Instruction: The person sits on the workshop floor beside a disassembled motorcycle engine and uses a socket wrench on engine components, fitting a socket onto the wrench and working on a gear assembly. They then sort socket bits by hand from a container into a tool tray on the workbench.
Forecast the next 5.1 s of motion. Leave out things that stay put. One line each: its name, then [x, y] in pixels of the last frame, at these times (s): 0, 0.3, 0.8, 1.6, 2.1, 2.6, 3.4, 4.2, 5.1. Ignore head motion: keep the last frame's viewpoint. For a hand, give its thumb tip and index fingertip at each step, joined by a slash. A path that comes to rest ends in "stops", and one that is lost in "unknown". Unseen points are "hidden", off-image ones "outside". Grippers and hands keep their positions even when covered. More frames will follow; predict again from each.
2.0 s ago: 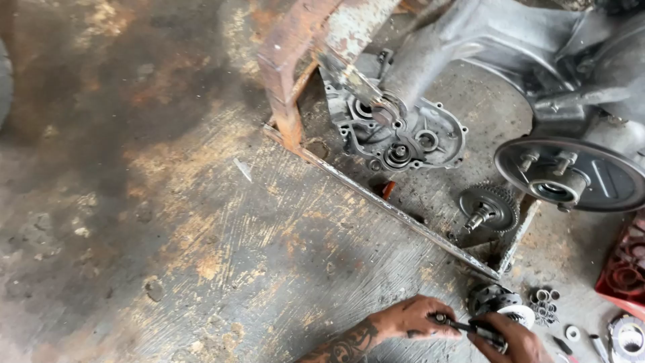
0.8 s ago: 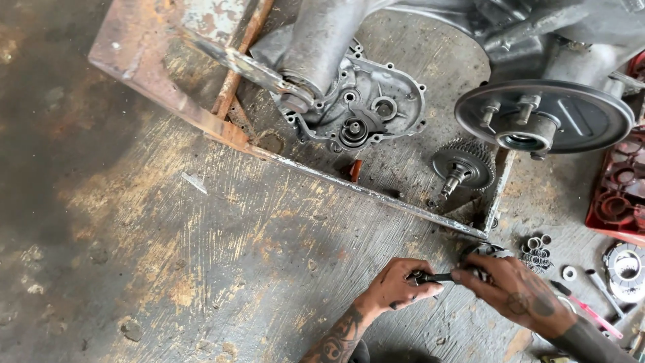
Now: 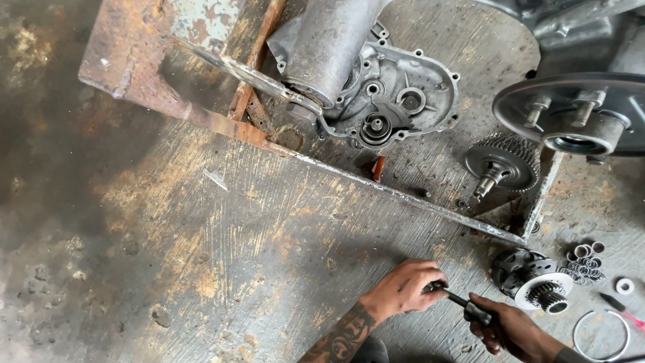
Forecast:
metal socket wrench: [459, 300] [460, 297] [451, 300] [451, 298] [449, 295] [447, 294] [444, 295] [436, 291] [459, 304]
left hand: [443, 296]/[444, 286] [436, 289]/[446, 280] [436, 294]/[448, 284] [450, 310]/[461, 301] [423, 304]/[442, 280] [422, 303]/[445, 278] [421, 307]/[440, 279] [407, 278]/[412, 253] [427, 295]/[440, 282]
right hand: [475, 296]/[467, 321] [478, 289]/[462, 315] [478, 332]/[476, 311] [486, 344]/[495, 329] [462, 325]/[468, 297] [460, 312]/[465, 284] [462, 319]/[468, 288] [461, 320]/[467, 292] [480, 337]/[487, 320]

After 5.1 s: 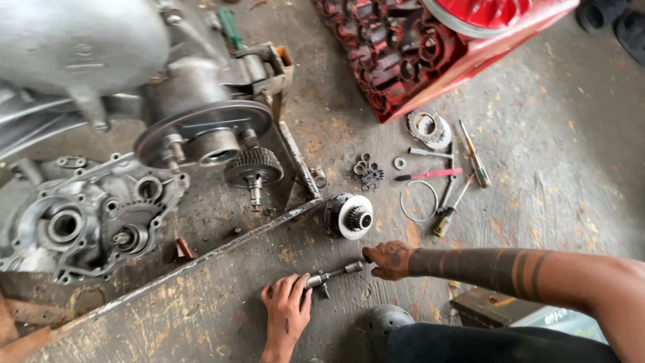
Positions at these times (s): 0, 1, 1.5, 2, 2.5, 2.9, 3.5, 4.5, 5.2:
metal socket wrench: [333, 274] [330, 277] [329, 279] [329, 284] [333, 283] [343, 281] [344, 289] [337, 281] [338, 296]
left hand: [310, 291]/[307, 274] [310, 294]/[305, 279] [304, 297]/[295, 277] [310, 299]/[300, 282] [308, 307]/[307, 291] [231, 284]/[232, 273] [233, 228]/[235, 222] [316, 296]/[311, 277] [314, 309]/[312, 295]
right hand: [375, 272]/[371, 256] [424, 274]/[420, 263] [418, 271]/[410, 259] [402, 277]/[393, 259] [371, 281]/[363, 256] [374, 278]/[365, 259] [372, 283]/[361, 260] [365, 278]/[364, 265] [363, 301]/[368, 284]

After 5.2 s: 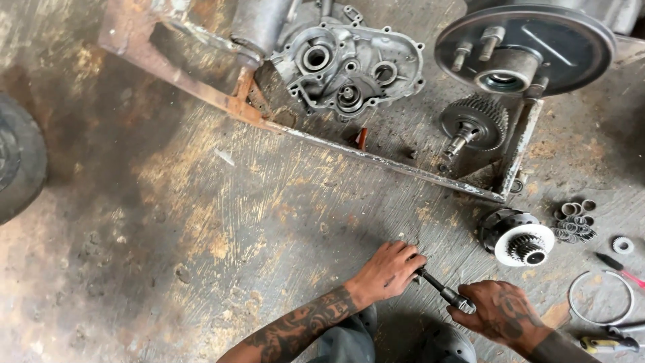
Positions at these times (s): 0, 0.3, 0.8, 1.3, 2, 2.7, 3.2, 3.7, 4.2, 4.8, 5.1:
metal socket wrench: [437, 285] [433, 278] [430, 276] [432, 275] [444, 275] [431, 271] stops
left hand: [412, 273]/[422, 263] [411, 272]/[411, 258] [419, 277]/[422, 270] [422, 274]/[430, 270] [431, 275]/[434, 271] [421, 273]/[425, 267] [428, 275]/[431, 269] stops
right hand: [452, 311]/[468, 305] [442, 296]/[454, 286] [429, 292]/[445, 286] [439, 295]/[447, 280] [444, 284]/[457, 281] [447, 283]/[436, 268] [445, 276]/[447, 259] [440, 279]/[448, 271] [435, 276]/[450, 278] [433, 284]/[439, 264] [434, 278]/[454, 281]

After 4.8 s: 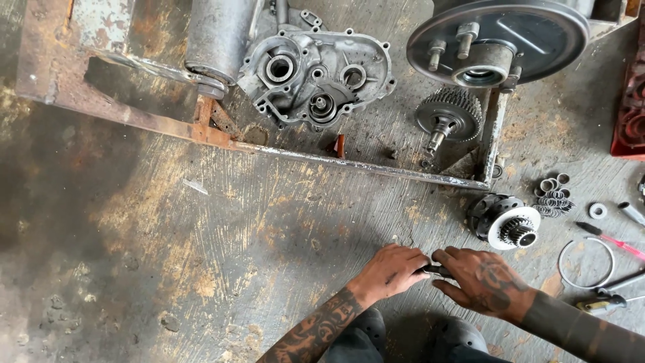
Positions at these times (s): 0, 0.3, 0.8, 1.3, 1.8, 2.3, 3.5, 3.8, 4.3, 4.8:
metal socket wrench: [431, 269] [435, 270] [436, 270] [436, 272] [435, 271] [437, 273] [434, 257] [440, 261] [458, 269] [474, 286]
left hand: [426, 274]/[426, 268] [427, 276]/[427, 268] [426, 275]/[425, 269] [425, 277]/[426, 269] [423, 276]/[425, 268] [428, 275]/[429, 269] [417, 277]/[425, 244] [417, 279]/[429, 246] [434, 292]/[450, 261] [492, 313]/[513, 302]
right hand: [436, 282]/[438, 260] [435, 276]/[454, 274] [436, 279]/[458, 278] [440, 280]/[456, 277] [436, 281]/[454, 274] [439, 283]/[459, 276] [447, 274]/[447, 256] [449, 281]/[452, 269] [499, 313]/[497, 288] outside

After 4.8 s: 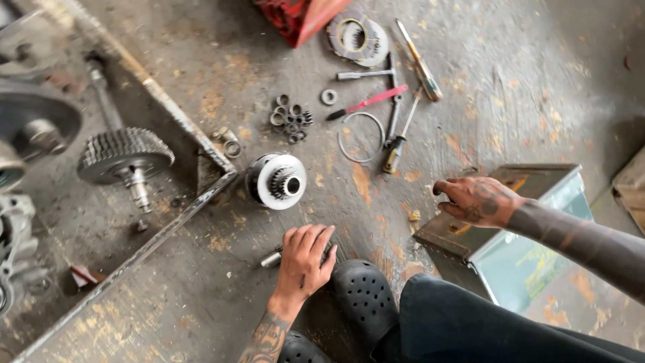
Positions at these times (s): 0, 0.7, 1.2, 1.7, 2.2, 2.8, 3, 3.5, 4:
metal socket wrench: [292, 254] [305, 253] [312, 239] [308, 244] [286, 253] [285, 268] [283, 269] [269, 274] [246, 299]
left hand: [333, 246]/[333, 226] [388, 238]/[398, 219] [311, 257]/[316, 233] [298, 265]/[298, 250] [283, 259]/[280, 246] [298, 267]/[276, 251] [283, 270]/[274, 253] [273, 280]/[258, 263] [262, 288]/[254, 273]
right hand: [444, 207]/[443, 193] [456, 234]/[458, 227] [353, 229]/[361, 218] [335, 235]/[327, 220] [315, 219]/[298, 210] [306, 250]/[306, 236] [301, 256]/[304, 236] [282, 244]/[290, 239] [271, 276]/[254, 265]

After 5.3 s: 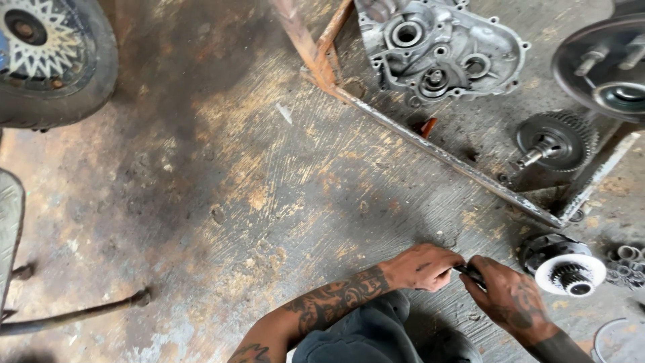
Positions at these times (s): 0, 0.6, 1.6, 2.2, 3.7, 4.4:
metal socket wrench: [466, 270] [470, 278] [473, 286] [515, 330] [532, 358] [523, 340]
left hand: [447, 268]/[462, 265] [454, 274]/[467, 272] [465, 281]/[469, 275] [516, 324]/[524, 317] [508, 352]/[511, 349] [495, 333]/[506, 330]
right hand: [465, 279]/[472, 275] [471, 285]/[480, 274] [483, 303]/[486, 286] [514, 349]/[522, 333] outside outside/[550, 354]

